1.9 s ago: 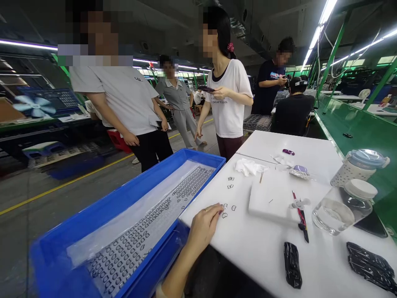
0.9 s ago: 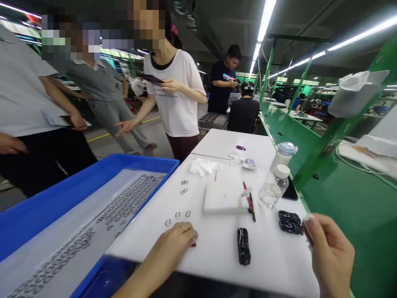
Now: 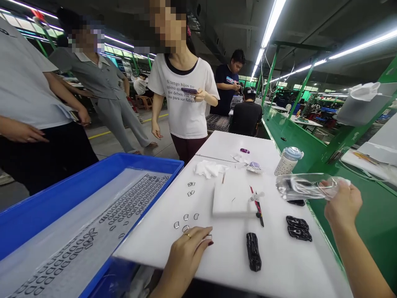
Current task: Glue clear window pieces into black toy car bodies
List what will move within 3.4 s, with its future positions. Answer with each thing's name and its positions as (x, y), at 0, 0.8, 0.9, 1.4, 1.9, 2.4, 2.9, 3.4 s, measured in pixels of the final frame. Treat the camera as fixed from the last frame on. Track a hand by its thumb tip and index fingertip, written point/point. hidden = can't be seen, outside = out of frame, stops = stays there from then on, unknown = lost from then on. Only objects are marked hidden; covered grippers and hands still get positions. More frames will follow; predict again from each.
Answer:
clear bottle with white cap: (307, 187) (300, 190) (298, 191) (283, 186) stops
small white wiping tissue: (338, 184) (331, 180) (330, 179) (305, 194) (247, 254) (264, 262) (265, 262) (270, 266)
clear black-edged window piece: (208, 237) (246, 244) (247, 245) (238, 246) (242, 249) (257, 253) (254, 248) (253, 248)
left hand: (208, 238)/(214, 233) (248, 240)/(250, 241) (249, 241)/(250, 242) (238, 241)/(241, 243) (243, 247)/(243, 247) (255, 259)/(258, 254) (249, 254)/(252, 243) (248, 255)/(251, 235)

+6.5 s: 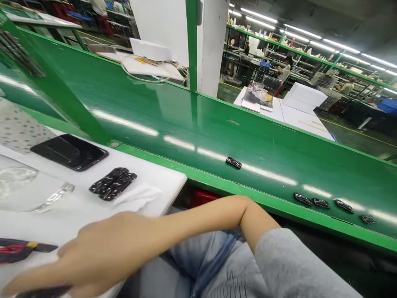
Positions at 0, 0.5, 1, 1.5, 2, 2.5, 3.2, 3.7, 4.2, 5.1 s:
black toy car body: (157, 160) (127, 203) outside outside outside outside outside outside outside (67, 297)
clear glue syringe: outside outside outside (5, 268) (37, 258) (37, 270) (77, 251) (70, 270) outside outside

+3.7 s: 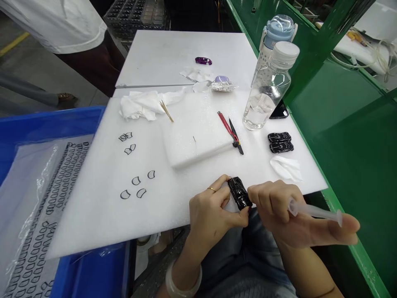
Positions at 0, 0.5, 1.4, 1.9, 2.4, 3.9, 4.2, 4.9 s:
clear glue syringe: (304, 209) (344, 121) (230, 120) stops
small white wiping tissue: (286, 168) (286, 167) (285, 166) (307, 172) (281, 197) (233, 197) (268, 190) (253, 193)
clear black-edged window piece: (141, 193) (141, 193) (141, 193) hidden hidden (223, 200) (233, 208) (239, 190)
left hand: (239, 205)/(220, 212) (236, 207)/(219, 213) (162, 200)/(171, 199) (136, 195)/(146, 190) (204, 202)/(215, 206) (224, 200)/(225, 192) (233, 208)/(232, 198) (238, 198)/(241, 188)
right hand: (361, 220)/(291, 216) (323, 104)/(273, 150) (293, 157)/(292, 159) (321, 153)/(313, 162) (276, 184)/(279, 203) (236, 208)/(229, 202) (271, 192)/(265, 193) (250, 192)/(246, 193)

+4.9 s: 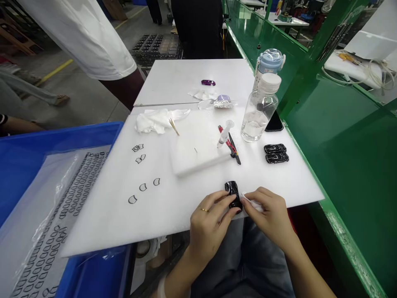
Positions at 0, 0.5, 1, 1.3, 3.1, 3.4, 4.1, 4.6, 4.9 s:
black toy car body: hidden hidden (296, 105) (296, 105) (301, 114) (313, 125) (243, 192) stops
clear glue syringe: (225, 134) (225, 134) (225, 134) (225, 134) (225, 134) (225, 134) (225, 134) (232, 143) (235, 145)
small white wiping tissue: (251, 203) (250, 202) (245, 202) (251, 192) (276, 169) stops
left hand: (234, 206)/(236, 196) (229, 203)/(234, 191) (233, 210)/(237, 186) (234, 208)/(235, 187) unknown
right hand: (245, 200)/(242, 201) (242, 199)/(242, 203) (253, 210)/(242, 201) (259, 198)/(249, 190) (300, 118)/(305, 115) (312, 126)/(317, 124) (243, 172)/(243, 165) (223, 151)/(223, 155) (225, 151)/(225, 156)

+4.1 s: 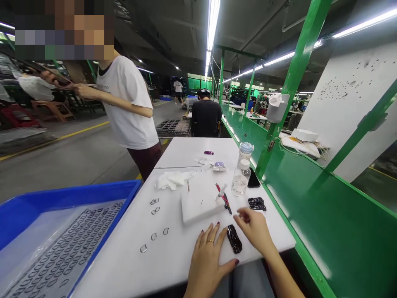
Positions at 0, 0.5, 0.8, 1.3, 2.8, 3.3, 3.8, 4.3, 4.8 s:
clear glue syringe: (221, 193) (225, 196) (227, 198) (236, 197) (258, 216) (258, 219) (264, 227) (262, 228) (255, 232)
white foam block: (202, 201) (202, 201) (206, 202) (210, 199) stops
left hand: (230, 261)/(226, 229) (235, 254)/(223, 226) (211, 227)/(205, 217) (203, 219)/(203, 208) (233, 247)/(231, 226) (233, 247)/(232, 226) (234, 246)/(232, 226) stops
right hand: (232, 218)/(232, 214) (219, 203)/(219, 206) (220, 203)/(220, 207) (231, 201)/(229, 207) (270, 209)/(257, 230) (270, 213)/(255, 233) (278, 223)/(257, 239) (274, 225)/(257, 239) (260, 228)/(251, 243)

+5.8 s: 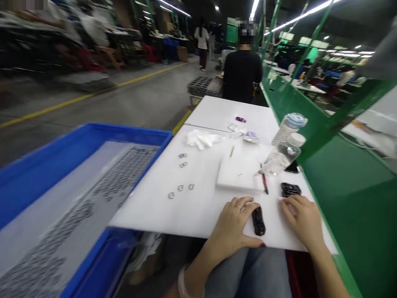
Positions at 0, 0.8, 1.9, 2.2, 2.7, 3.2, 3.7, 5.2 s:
small white wiping tissue: hidden hidden (280, 222) (280, 225) (275, 225) (252, 227) (254, 226) (272, 226)
clear black-edged window piece: (191, 186) (226, 207) (250, 221) (242, 217) (246, 222) (248, 225) (250, 226) (260, 223)
left hand: (258, 238)/(255, 207) (223, 206)/(226, 207) (250, 222)/(248, 216) (243, 216)/(241, 212) (246, 221)/(245, 219) (252, 226)/(248, 221) (252, 226)/(249, 220) (258, 224)/(262, 221)

